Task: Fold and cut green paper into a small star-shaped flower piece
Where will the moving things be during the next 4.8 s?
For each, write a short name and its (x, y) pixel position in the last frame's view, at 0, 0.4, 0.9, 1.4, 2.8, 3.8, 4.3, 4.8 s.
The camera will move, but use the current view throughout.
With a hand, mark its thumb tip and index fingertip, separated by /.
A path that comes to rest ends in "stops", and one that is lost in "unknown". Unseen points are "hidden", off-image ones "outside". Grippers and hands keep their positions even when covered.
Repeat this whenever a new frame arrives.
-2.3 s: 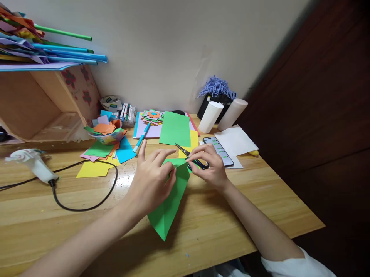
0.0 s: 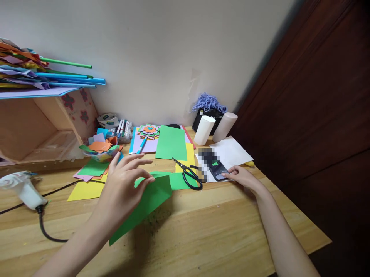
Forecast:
creased green paper square: (145, 202) (145, 211) (151, 206) (148, 216) (147, 224) stops
left hand: (160, 178)/(159, 184) (160, 179)/(159, 183) (158, 177)/(156, 182) (156, 180)/(155, 186) (154, 182)/(150, 188) stops
right hand: (230, 176)/(238, 175) (230, 176)/(238, 176) (230, 176)/(238, 176) (231, 176)/(238, 175) (238, 166)/(229, 161) (236, 169)/(226, 164) (238, 169)/(229, 163) (239, 166)/(230, 164)

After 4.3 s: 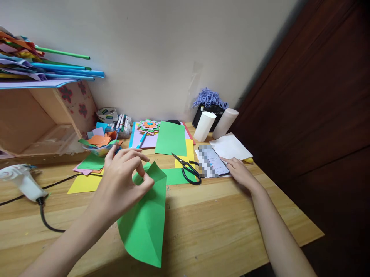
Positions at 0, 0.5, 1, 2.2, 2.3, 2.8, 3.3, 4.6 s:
creased green paper square: (146, 216) (146, 216) (149, 200) (144, 194) (145, 195) (143, 197) (143, 203) (142, 199)
left hand: (155, 177)/(151, 182) (156, 177)/(151, 182) (154, 171)/(151, 176) (151, 204)/(155, 192) (152, 204)/(155, 192) (154, 203)/(154, 198) (156, 207)/(156, 203) (140, 187)/(136, 171)
right hand: (237, 165)/(228, 159) (238, 162)/(229, 160) (210, 164)/(204, 164) (161, 202)/(165, 193) (161, 202)/(165, 193) (162, 204)/(161, 191) (166, 204)/(159, 202) (170, 197)/(164, 195)

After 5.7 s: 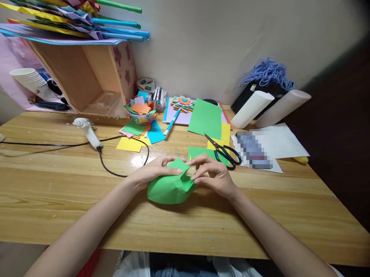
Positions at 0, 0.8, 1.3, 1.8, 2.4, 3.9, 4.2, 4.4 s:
creased green paper square: (172, 185) (181, 162) (180, 164) (184, 168) (190, 151) (193, 158) (194, 159) (196, 158)
left hand: (192, 174)/(196, 163) (184, 154)/(190, 151) (188, 157)/(183, 145) (188, 161)/(194, 153) (196, 170)/(201, 155) (190, 167)/(195, 161) (191, 168)/(198, 157) (192, 169)/(199, 157)
right hand: (201, 183)/(201, 182) (207, 163)/(211, 161) (203, 167)/(205, 164) (207, 158)/(205, 153) (210, 158)/(215, 147) (204, 166)/(211, 154) (210, 171)/(216, 159) (207, 171)/(207, 162)

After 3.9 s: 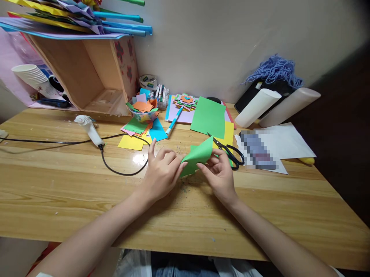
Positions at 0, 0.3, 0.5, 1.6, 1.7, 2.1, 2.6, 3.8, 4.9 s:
creased green paper square: (195, 158) (197, 158) (199, 157) (192, 161) (192, 159) (178, 171) (187, 165) (190, 169) (169, 165)
left hand: (192, 167)/(198, 161) (193, 168)/(201, 157) (195, 169)/(202, 157) (197, 172)/(206, 171) (196, 171)/(203, 171) (182, 156)/(185, 158) (188, 156)/(189, 154) (196, 170)/(204, 169) (175, 152)/(179, 145)
right hand: (207, 166)/(215, 154) (213, 170)/(220, 159) (210, 171)/(210, 162) (211, 171)/(209, 167) (213, 169)/(211, 165) (205, 165)/(206, 164) (209, 161)/(208, 160) (209, 166)/(208, 165) (207, 154)/(202, 156)

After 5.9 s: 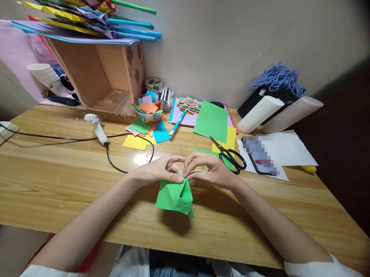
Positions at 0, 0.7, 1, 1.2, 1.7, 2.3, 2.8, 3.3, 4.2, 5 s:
creased green paper square: (176, 195) (182, 147) (178, 149) (180, 152) (180, 156) (182, 160) (184, 159) (183, 157) (184, 164) (191, 161)
left hand: (193, 183)/(203, 164) (190, 157)/(187, 140) (183, 152)/(183, 148) (184, 155)/(181, 156) (187, 157)/(190, 158) (192, 161)/(190, 163) (191, 162)/(184, 163) (192, 163)/(190, 155) (189, 158)/(193, 156) (190, 175)/(202, 146)
right hand: (196, 180)/(194, 180) (203, 149)/(204, 150) (199, 154)/(201, 154) (200, 155)/(202, 152) (199, 158)/(201, 152) (200, 160)/(195, 152) (198, 165)/(196, 160) (199, 163)/(197, 161) (204, 162)/(197, 153) (205, 154)/(202, 147)

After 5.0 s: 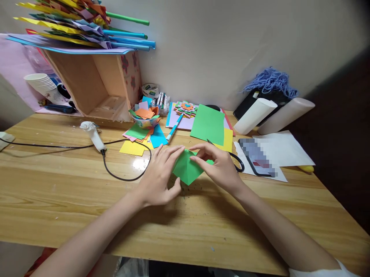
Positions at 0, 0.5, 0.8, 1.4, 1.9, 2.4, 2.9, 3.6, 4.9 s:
creased green paper square: (187, 166) (183, 176) (180, 177) (180, 178) (180, 172) (186, 198) (185, 196) (186, 187) (173, 180)
left hand: (186, 181)/(198, 152) (179, 170)/(189, 160) (180, 170)/(187, 162) (179, 174)/(191, 167) (169, 164)/(187, 155) (183, 169)/(196, 164) (189, 185)/(187, 170) (191, 184)/(195, 170) (187, 167)/(185, 169)
right hand: (201, 159)/(198, 152) (195, 168)/(191, 157) (194, 169)/(189, 160) (197, 169)/(192, 168) (205, 162)/(204, 163) (207, 170)/(205, 170) (204, 171)/(200, 172) (204, 174)/(201, 176) (196, 192)/(192, 175)

